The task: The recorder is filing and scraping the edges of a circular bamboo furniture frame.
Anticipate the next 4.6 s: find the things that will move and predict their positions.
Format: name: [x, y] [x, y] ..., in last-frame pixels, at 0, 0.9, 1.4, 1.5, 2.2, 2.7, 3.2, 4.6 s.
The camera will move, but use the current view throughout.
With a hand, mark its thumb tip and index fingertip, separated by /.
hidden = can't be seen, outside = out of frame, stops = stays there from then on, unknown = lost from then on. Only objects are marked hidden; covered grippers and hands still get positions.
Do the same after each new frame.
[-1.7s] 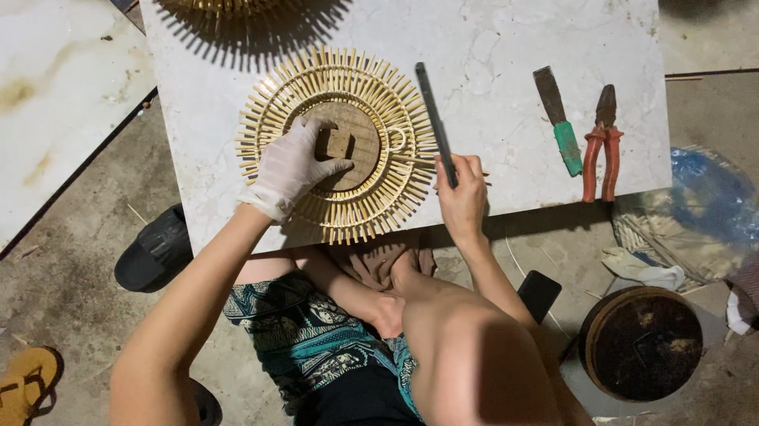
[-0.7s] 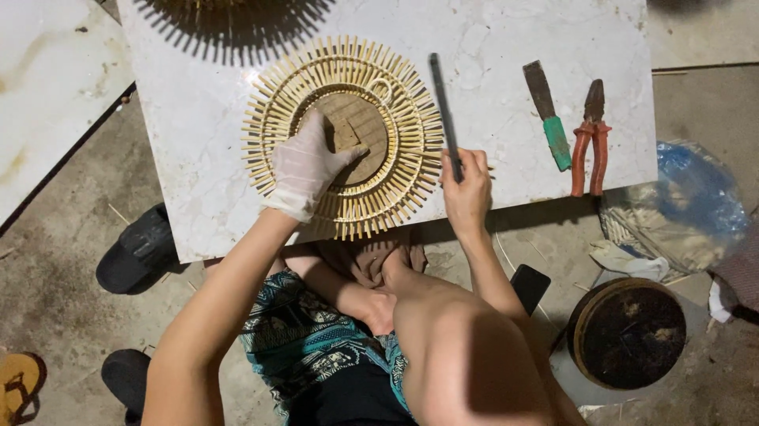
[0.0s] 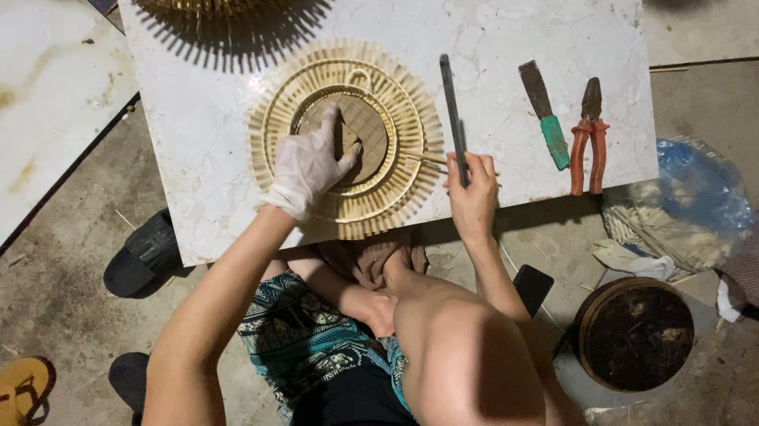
circular bamboo spoke frame: [346, 140] [343, 141] [344, 152] [344, 151] [327, 143] [327, 142] [333, 148] [334, 147]
round wooden mold with square knob: [345, 140] [344, 143] [345, 152] [345, 151] [326, 144] [326, 142] [328, 148] [330, 153]
long flat metal file: [454, 121] [440, 134] [443, 137] [441, 136] [452, 129] [421, 128] [442, 133] [509, 132]
flat bamboo stick: [446, 163] [436, 174] [439, 180] [438, 177] [445, 173] [423, 167] [436, 174] [494, 162]
left hand: [356, 154]/[331, 105] [353, 171]/[343, 119] [368, 169]/[322, 142] [367, 170]/[319, 132] [350, 170]/[320, 124] [349, 166]/[315, 122] [355, 160]/[313, 144] [353, 210]/[337, 186]
right hand: [450, 163]/[451, 157] [440, 173]/[442, 168] [442, 175]/[444, 168] [442, 174]/[445, 168] [449, 169]/[449, 165] [424, 163]/[428, 159] [440, 171]/[441, 167] [501, 160]/[510, 157]

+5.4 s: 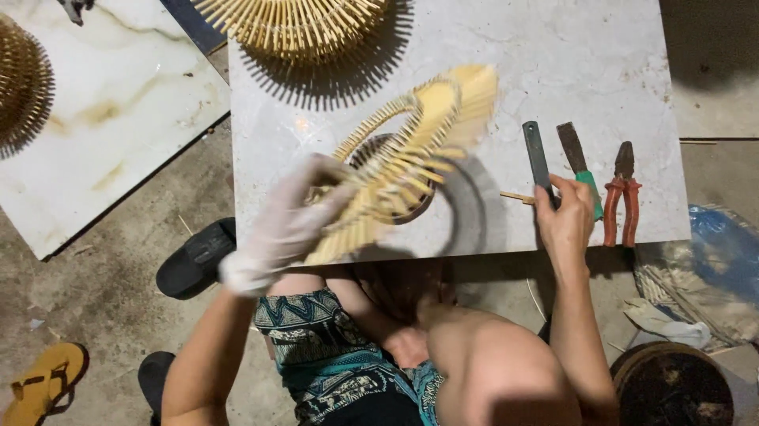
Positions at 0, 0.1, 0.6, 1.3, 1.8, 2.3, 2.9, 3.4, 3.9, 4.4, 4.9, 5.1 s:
circular bamboo spoke frame: [397, 163] [388, 147] [385, 161] [393, 163] [389, 168] [390, 163] [386, 168] [372, 187] [377, 183] stops
round wooden mold with square knob: [394, 180] [394, 180] [394, 180] [394, 180] [394, 180] [394, 180] [394, 180] [394, 180] [380, 181] [380, 178] [378, 170] [382, 176]
left hand: [352, 192]/[354, 186] [318, 190]/[322, 179] [279, 155]/[308, 158] [320, 168]/[327, 168] [381, 221]/[365, 132] [380, 220]/[366, 133] [387, 217]/[355, 140] [367, 211]/[325, 156] [376, 233]/[334, 161] [379, 235]/[338, 165] [350, 224]/[325, 151] [377, 232]/[336, 163]
right hand: [536, 189]/[553, 177] [520, 186]/[530, 172] [481, 156]/[481, 149] [480, 151]/[481, 149] [428, 206]/[429, 136] [427, 203]/[429, 134] [429, 192]/[437, 137] [438, 261]/[446, 258] [421, 219]/[419, 157] [422, 194]/[409, 148] [424, 225]/[427, 189] [428, 200]/[426, 151]

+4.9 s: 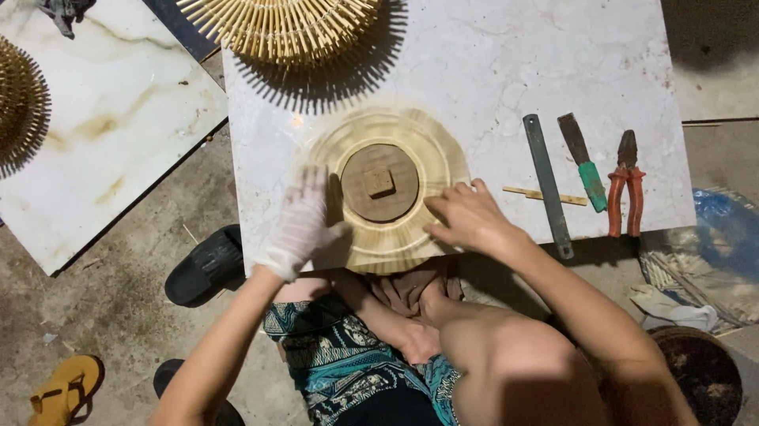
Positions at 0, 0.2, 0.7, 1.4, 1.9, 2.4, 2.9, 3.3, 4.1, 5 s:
round wooden mold with square knob: [379, 182] [385, 189] [381, 179] [382, 176] [386, 186] [386, 186] [408, 184] [416, 177] [410, 182] [408, 179]
long flat metal file: [548, 186] [548, 186] [548, 186] [548, 186] [548, 186] [545, 178] [546, 179] [537, 237] [519, 229] [531, 243]
left hand: [355, 234]/[326, 162] [383, 241]/[338, 174] [368, 229]/[328, 161] [394, 221]/[334, 168] [390, 230]/[331, 166] [402, 209]/[350, 165] [412, 215]/[383, 132] [413, 222]/[381, 138] [405, 229]/[384, 140] [417, 222]/[402, 137]
right hand: [430, 231]/[432, 194] [433, 206]/[429, 156] [432, 220]/[435, 192] [418, 198]/[421, 152] [424, 206]/[427, 162] [520, 187]/[541, 173] [532, 190]/[548, 181] [516, 234]/[515, 213] [496, 220]/[492, 198] [509, 229]/[503, 209]

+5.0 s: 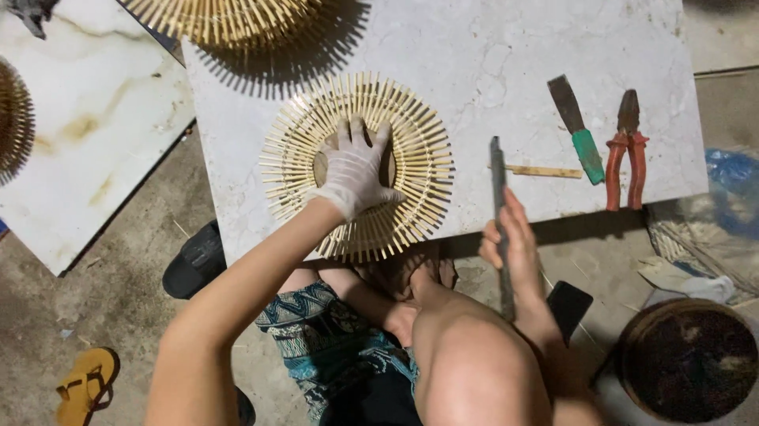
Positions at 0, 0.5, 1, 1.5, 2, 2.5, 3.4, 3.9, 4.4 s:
long flat metal file: [502, 227] [504, 208] [494, 208] [485, 210] [490, 224] [497, 212] [495, 200] [511, 219] [492, 230]
left hand: [404, 205]/[384, 117] [402, 208]/[390, 121] [389, 213]/[398, 131] [392, 181]/[347, 144] [387, 188]/[358, 140] [413, 193]/[371, 118] [403, 207]/[391, 123] [402, 199]/[388, 119] [412, 185]/[371, 108]
right hand: [501, 208]/[498, 186] [498, 194]/[491, 169] [482, 190]/[477, 166] [492, 183]/[485, 167] [483, 206]/[474, 182] [487, 197]/[481, 174] [483, 184]/[477, 162] [507, 200]/[496, 177] [486, 206]/[479, 185]

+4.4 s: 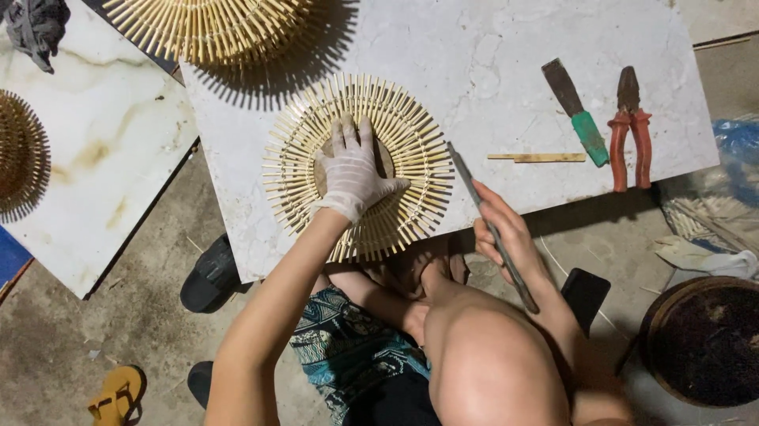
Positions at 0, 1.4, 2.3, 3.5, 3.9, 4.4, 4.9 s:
long flat metal file: [492, 228] [504, 200] [479, 191] [501, 189] [489, 181] [487, 174] [497, 193]
left hand: [409, 187]/[361, 113] [399, 190]/[355, 109] [394, 195]/[359, 110] [407, 187]/[354, 110] [401, 191]/[356, 112] [395, 201]/[363, 115] [394, 202]/[363, 114]
right hand: [486, 203]/[479, 181] [499, 178]/[487, 154] [478, 168]/[469, 144] [490, 169]/[481, 146] [476, 162]/[465, 139] [469, 155]/[463, 134] [482, 175]/[474, 148]

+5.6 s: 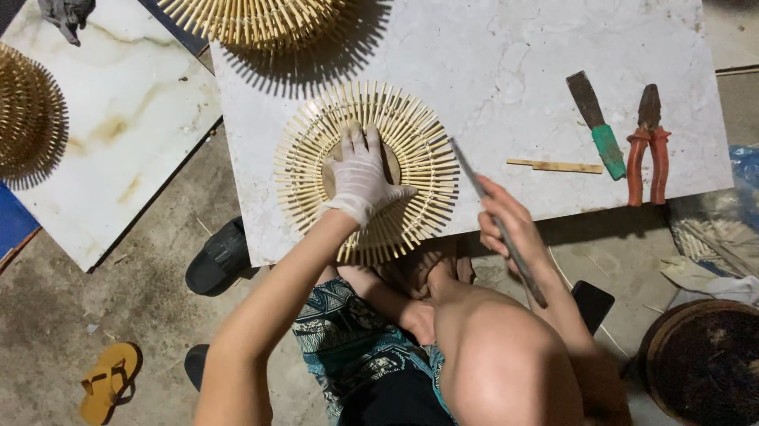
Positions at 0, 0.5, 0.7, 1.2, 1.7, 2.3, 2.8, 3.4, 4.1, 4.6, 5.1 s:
long flat metal file: [498, 222] [496, 223] [507, 202] [507, 215] [494, 209] [485, 203] [482, 184] [495, 225] [504, 206] [497, 208] [493, 192]
left hand: [413, 198]/[367, 123] [414, 197]/[365, 124] [410, 202]/[368, 123] [414, 198]/[364, 125] [406, 206]/[369, 124] [395, 217]/[377, 129] [394, 216]/[379, 127] [396, 212]/[376, 124] [413, 192]/[367, 115] [412, 192]/[368, 115] [408, 199]/[374, 117]
right hand: [487, 199]/[479, 177] [486, 204]/[478, 179] [494, 182]/[489, 159] [491, 200]/[480, 174] [481, 186]/[474, 162] [482, 181]/[476, 156] [470, 162]/[461, 143] [490, 201]/[477, 179] [487, 183]/[483, 163] [487, 187]/[482, 163] [483, 175]/[475, 152]

